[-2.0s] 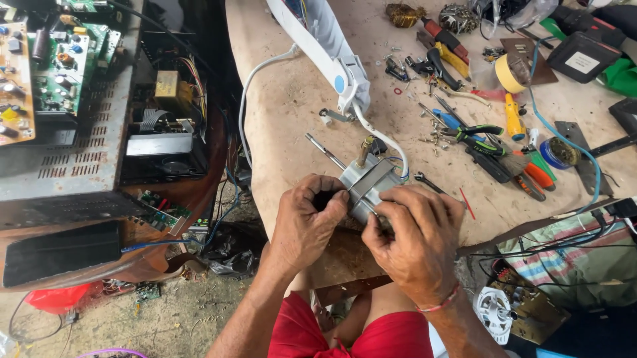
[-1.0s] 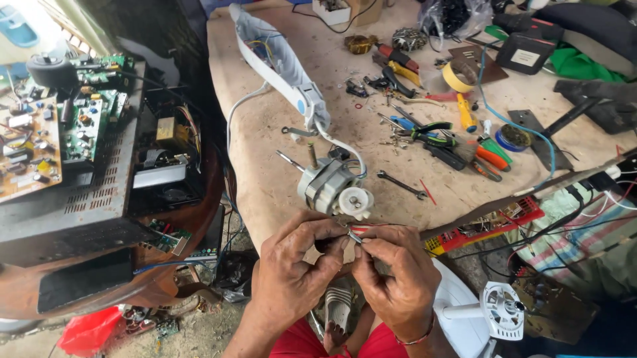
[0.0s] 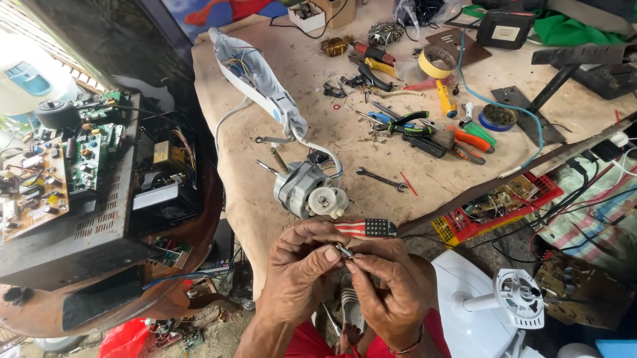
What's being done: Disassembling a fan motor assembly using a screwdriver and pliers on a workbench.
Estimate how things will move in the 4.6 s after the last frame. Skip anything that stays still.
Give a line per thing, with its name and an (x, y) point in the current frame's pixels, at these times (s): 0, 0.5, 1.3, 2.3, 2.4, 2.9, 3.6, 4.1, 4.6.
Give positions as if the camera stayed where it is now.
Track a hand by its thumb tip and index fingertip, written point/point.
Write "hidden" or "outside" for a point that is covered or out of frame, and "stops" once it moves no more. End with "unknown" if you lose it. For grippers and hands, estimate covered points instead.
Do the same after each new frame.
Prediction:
small silver bolt: (345, 252) (354, 256) (352, 260) (357, 265) (354, 265) (350, 265) (357, 269) stops
tiny metal nut: (337, 245) (343, 250) hidden (325, 253) (324, 250) (331, 256) hidden hidden hidden
left hand: (337, 252)/(332, 231) (342, 258)/(335, 243) (335, 260)/(335, 255) (317, 254)/(327, 249) (318, 252)/(327, 247) (324, 259)/(334, 255) (330, 264)/(341, 261) (325, 268)/(333, 260) (329, 271)/(335, 263)
right hand: (349, 262)/(358, 257) (368, 265)/(360, 256) (358, 266)/(351, 258) (358, 273)/(362, 263) (355, 274)/(359, 265) (349, 278)/(354, 266) (360, 270)/(354, 272) (352, 272)/(354, 266) (353, 275)/(360, 266)

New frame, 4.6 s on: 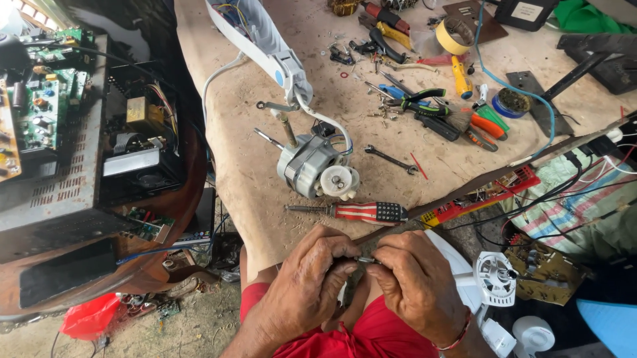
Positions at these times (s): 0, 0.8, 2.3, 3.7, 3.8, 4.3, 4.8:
grey fan motor with white gearbox: (312, 167) (312, 167) (316, 168) (314, 159) (313, 160) (310, 151) (311, 155)
stars-and-stripes screwdriver: (358, 212) (358, 212) (401, 242) (388, 187) (390, 189) (386, 174) (397, 191)
small silver bolt: (365, 260) (367, 267) (402, 134) stops
left hand: (349, 264)/(354, 254) (357, 270)/(362, 261) (306, 147)/(294, 126) (323, 165)/(315, 134) (323, 165)/(315, 134) (315, 157)/(315, 129) (318, 161)/(312, 131)
right hand: (371, 267)/(377, 256) (380, 266)/(382, 267) (409, 263)/(411, 234) (397, 219)/(410, 186) (404, 218)/(406, 191) (400, 199)/(397, 169) (450, 197)/(429, 200)

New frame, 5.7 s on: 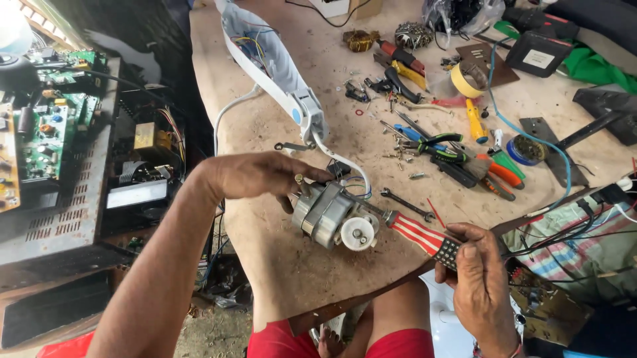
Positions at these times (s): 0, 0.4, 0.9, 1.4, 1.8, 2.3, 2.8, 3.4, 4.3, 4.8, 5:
stars-and-stripes screwdriver: (418, 234) (419, 232) (417, 232) (423, 234) (423, 235) (424, 235) (422, 235) (420, 234) (453, 306) (371, 250) (371, 250)
left hand: (296, 189)/(332, 179) (326, 182)/(333, 186) (328, 181)/(332, 186) (318, 183)/(328, 186) (322, 183)/(333, 182) (325, 184)/(329, 185) (325, 183)/(329, 186) (319, 181)/(322, 187) (268, 155)/(284, 153) (276, 237)/(288, 237) (284, 245)/(298, 240)
right hand: (468, 246)/(447, 232) (466, 251)/(457, 227) (461, 256)/(466, 225) (458, 258)/(461, 228) (457, 262)/(462, 232) (463, 256)/(463, 232) (462, 258)/(470, 231) (455, 252)/(467, 219) (485, 310)/(474, 285) (413, 238)/(409, 230) (354, 199)/(350, 184)

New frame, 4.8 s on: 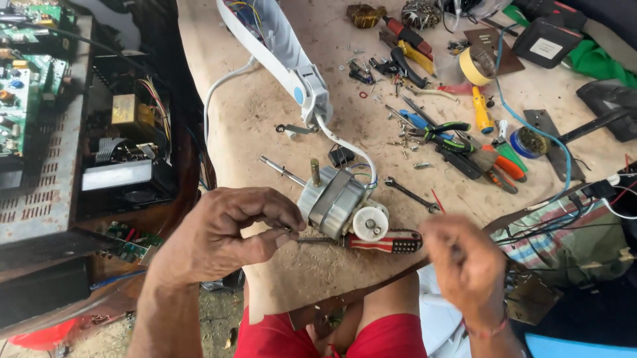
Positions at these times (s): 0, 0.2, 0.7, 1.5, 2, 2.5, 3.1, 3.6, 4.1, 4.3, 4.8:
grey fan motor with white gearbox: (334, 203) (334, 203) (334, 203) (334, 203) (334, 203) (334, 203) (334, 203) (334, 203) (334, 203) (334, 203) (336, 224)
stars-and-stripes screwdriver: (373, 243) (373, 243) (373, 243) (373, 243) (373, 243) (373, 243) (373, 243) (369, 245) (380, 272) (416, 276) (411, 295)
small silver bolt: hidden hidden (374, 181) (385, 290) (399, 294) (419, 294) (431, 218) (439, 173) stops
tiny metal nut: (294, 235) (297, 234) (309, 239) (404, 321) hidden hidden hidden hidden hidden hidden hidden
left hand: (285, 232)/(297, 232) (296, 242)/(308, 235) (312, 250)/(322, 239) (403, 332)/(406, 312) (432, 357)/(438, 327) outside/(465, 290) outside/(317, 313) outside unknown
right hand: (424, 232)/(419, 224) (364, 190)/(359, 173) (381, 190)/(377, 185) (410, 324)/(422, 324) (431, 323)/(431, 303) (465, 318)/(471, 304) (450, 236)/(446, 225) (387, 264)/(394, 233) (397, 296)/(400, 260) (429, 308)/(422, 275) (434, 331)/(431, 293)

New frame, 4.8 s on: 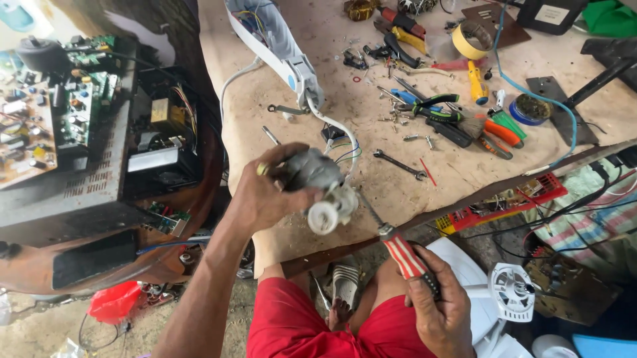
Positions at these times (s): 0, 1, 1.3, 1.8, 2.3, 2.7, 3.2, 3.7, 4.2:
grey fan motor with white gearbox: (318, 181) (290, 202) (290, 198) (288, 203) (284, 194) (310, 198) (319, 199) stops
stars-and-stripes screwdriver: (402, 255) (363, 244) (361, 248) (361, 252) (370, 236) (381, 231) (379, 238) stops
small dark open-ended wrench: (399, 165) (399, 165) (399, 165) (399, 165) (399, 165) (399, 165) (399, 165) (415, 175) (399, 131)
left hand: (319, 195)/(306, 148) (310, 205)/(300, 167) (309, 202)/(303, 170) (307, 206)/(301, 167) (305, 196)/(293, 160) (327, 196)/(317, 165) (355, 152)/(327, 163) (408, 170)/(407, 167) (413, 105)/(416, 111)
right hand: (416, 279)/(418, 249) (380, 270)/(385, 241) (375, 271)/(382, 243) (384, 263)/(363, 250) (394, 252)/(384, 219) (387, 252)/(379, 212) (383, 263)/(379, 218) stops

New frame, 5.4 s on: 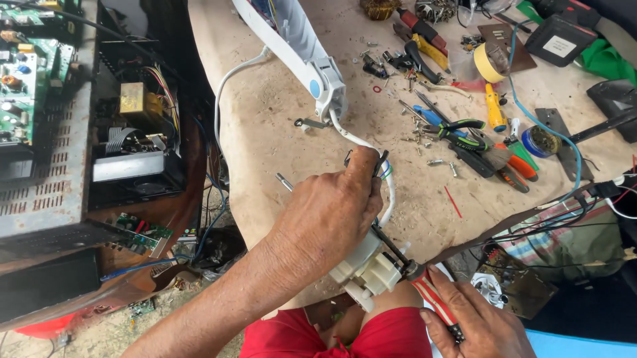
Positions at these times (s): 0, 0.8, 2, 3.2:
grey fan motor with white gearbox: (358, 257) (377, 266) (385, 266) (397, 267)
stars-and-stripes screwdriver: (431, 294) (437, 301) (430, 284) (435, 278)
small dark open-ended wrench: (378, 166) (380, 185) (367, 190) (374, 189)
left hand: (369, 198)/(366, 171) (372, 208)/(366, 201) (365, 203)/(354, 217) (377, 205)/(360, 219)
right hand: (424, 313)/(435, 268) (462, 317)/(426, 275) (434, 294)/(405, 262) (446, 295)/(424, 258)

